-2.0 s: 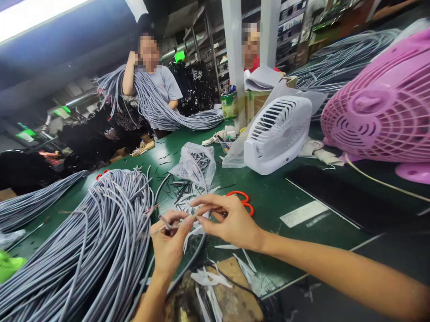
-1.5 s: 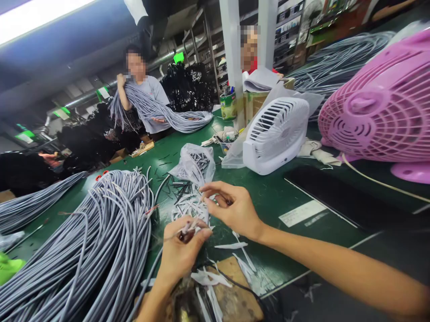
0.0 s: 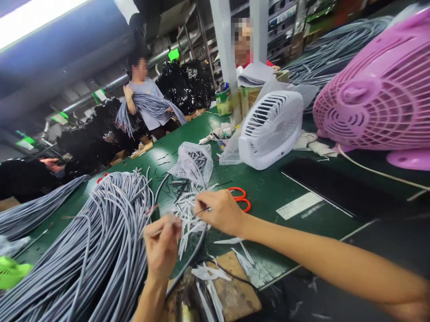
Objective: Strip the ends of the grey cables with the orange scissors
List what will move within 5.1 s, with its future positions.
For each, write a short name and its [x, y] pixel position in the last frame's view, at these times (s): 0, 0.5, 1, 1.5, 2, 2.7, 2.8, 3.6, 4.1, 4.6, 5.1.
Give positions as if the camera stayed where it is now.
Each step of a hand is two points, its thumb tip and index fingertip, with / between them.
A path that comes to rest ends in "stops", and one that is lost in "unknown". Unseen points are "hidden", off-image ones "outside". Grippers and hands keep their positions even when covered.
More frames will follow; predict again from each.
grey cable: [173, 220] [183, 207] [188, 207] [190, 207] [187, 210] [189, 210] [189, 209] [187, 218] [184, 206] [189, 210] [191, 208]
thin dark metal pick: [202, 211] [203, 196] hidden hidden hidden hidden hidden hidden hidden hidden hidden
left hand: [168, 228]/[175, 232] [180, 214]/[184, 208] [185, 216]/[188, 208] [184, 218]/[188, 211] [186, 217]/[190, 212] [186, 218]/[189, 210] [186, 218]/[189, 210] [184, 218]/[191, 218] [183, 215]/[185, 206] [187, 218]/[190, 207] [190, 219]/[192, 206]
right hand: [200, 197]/[201, 203] [193, 200]/[193, 204] [196, 207]/[196, 221] [198, 207]/[205, 226] [201, 203]/[214, 221] [198, 208]/[214, 226] [197, 208]/[214, 226] [200, 206]/[190, 204] [196, 203]/[194, 208] [195, 216]/[190, 228] [193, 212]/[199, 232]

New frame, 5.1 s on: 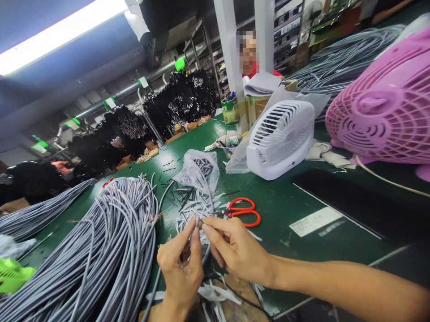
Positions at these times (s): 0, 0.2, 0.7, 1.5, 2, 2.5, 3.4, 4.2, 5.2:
grey cable: [198, 221] [217, 228] [188, 235] [180, 226] [191, 231] [188, 220] [201, 235] [195, 219] [190, 216]
thin dark metal pick: hidden hidden hidden hidden hidden [206, 242] [199, 207] [209, 194] hidden
left hand: [196, 233]/[199, 218] [207, 239]/[214, 226] [184, 232]/[192, 233] [176, 230]/[185, 236] [186, 234]/[192, 234] [183, 224]/[189, 221] [196, 235]/[204, 235] [193, 228]/[199, 225] [189, 226]/[178, 213]
right hand: [200, 226]/[206, 248] [211, 197]/[208, 211] [203, 227]/[194, 223] [198, 217]/[191, 217] [202, 225]/[197, 225] [204, 234]/[198, 242] [202, 219]/[209, 230] [206, 206]/[211, 213] [201, 207]/[194, 202]

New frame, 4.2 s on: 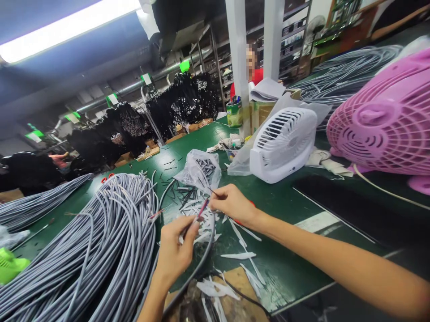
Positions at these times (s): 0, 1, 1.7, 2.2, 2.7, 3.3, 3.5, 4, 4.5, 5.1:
orange-handled scissors: [247, 207] [247, 207] [247, 207] [247, 207] [240, 215] [209, 200] [208, 209] [208, 208] [208, 216] [215, 199]
grey cable: [200, 215] [196, 211] [197, 214] [199, 213] [191, 205] [173, 204] [180, 205] [182, 206] [182, 208] [200, 209]
left hand: [197, 223]/[203, 221] [194, 220]/[183, 208] [192, 217]/[197, 213] [190, 219]/[203, 209] [190, 213]/[192, 206] [176, 207]/[181, 206] [182, 210]/[185, 205] [184, 211]/[184, 203] [186, 212]/[184, 204] [204, 215]/[199, 205]
right hand: [210, 202]/[215, 209] [207, 203]/[199, 198] [205, 224]/[215, 239] [201, 216]/[208, 223] [239, 211]/[234, 213] [201, 206]/[206, 196] [198, 210]/[202, 202] [202, 206]/[205, 203] [203, 209]/[216, 217] [197, 211]/[208, 205]

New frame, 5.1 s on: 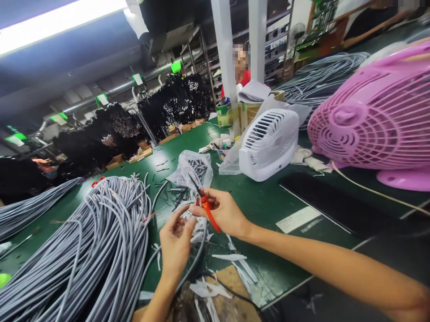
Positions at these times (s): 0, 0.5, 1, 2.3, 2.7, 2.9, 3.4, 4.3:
orange-handled scissors: [204, 200] [204, 204] [203, 196] [198, 231] [209, 196] [217, 185] [217, 183] [229, 192]
grey cable: [190, 211] [188, 213] [184, 218] [175, 225] [173, 206] [182, 213] [166, 221] hidden
left hand: [195, 217]/[190, 207] [187, 215]/[191, 214] [185, 220]/[183, 220] [171, 232]/[181, 242] [175, 215]/[173, 205] [184, 217]/[186, 217] [167, 217]/[168, 216] [126, 222]/[125, 213]
right hand: [186, 213]/[198, 207] [186, 216]/[202, 211] [186, 213]/[202, 206] [197, 227]/[202, 230] [195, 191]/[219, 204] [203, 178]/[219, 191] [211, 180]/[216, 186] [229, 191]/[228, 186]

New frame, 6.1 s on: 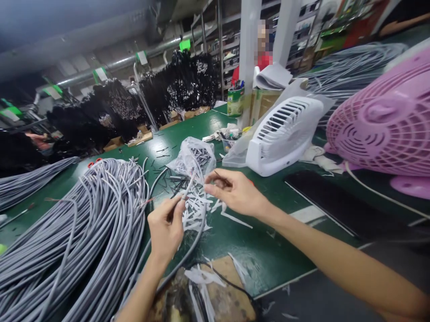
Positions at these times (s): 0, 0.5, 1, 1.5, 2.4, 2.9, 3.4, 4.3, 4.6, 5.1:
grey cable: [186, 193] [199, 202] [187, 195] [193, 199] [196, 199] [192, 198] [195, 199] [191, 196] [192, 196] [195, 200]
thin dark metal pick: [214, 182] [233, 182] hidden hidden hidden hidden hidden hidden hidden hidden
left hand: [183, 201]/[189, 198] [196, 208]/[202, 207] [186, 206]/[190, 197] [190, 208]/[194, 200] [192, 209]/[197, 202] [186, 210]/[191, 201] [190, 209]/[195, 200] [188, 206]/[192, 202] [188, 208]/[193, 201] [190, 210]/[194, 201]
right hand: [204, 183]/[205, 186] [199, 187]/[203, 192] [194, 198]/[197, 201] [196, 202]/[201, 217] [198, 203]/[198, 215] [201, 201]/[200, 212] [198, 202]/[203, 219] [197, 199]/[203, 216] [198, 199]/[207, 217] [199, 207]/[201, 220]

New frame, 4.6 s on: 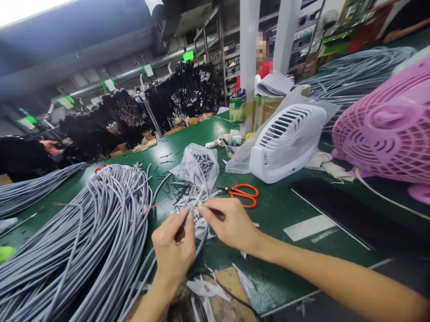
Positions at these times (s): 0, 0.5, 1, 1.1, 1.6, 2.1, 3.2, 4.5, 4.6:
grey cable: [194, 203] [197, 208] [191, 202] [194, 203] [194, 209] [191, 207] [183, 196] [191, 208] [193, 209]
left hand: [190, 215]/[195, 209] [192, 218]/[196, 209] [187, 211]/[195, 217] [189, 212]/[197, 217] [188, 213]/[192, 226] [190, 208]/[187, 224] [186, 200]/[183, 217] [191, 206]/[193, 215] [193, 207]/[195, 216]
right hand: [200, 206]/[209, 225] [201, 214]/[203, 228] [202, 204]/[203, 216] [201, 206]/[202, 217] [201, 220]/[201, 232] [198, 207]/[202, 223] [209, 219]/[206, 231] [201, 208]/[202, 222] [201, 208]/[202, 221]

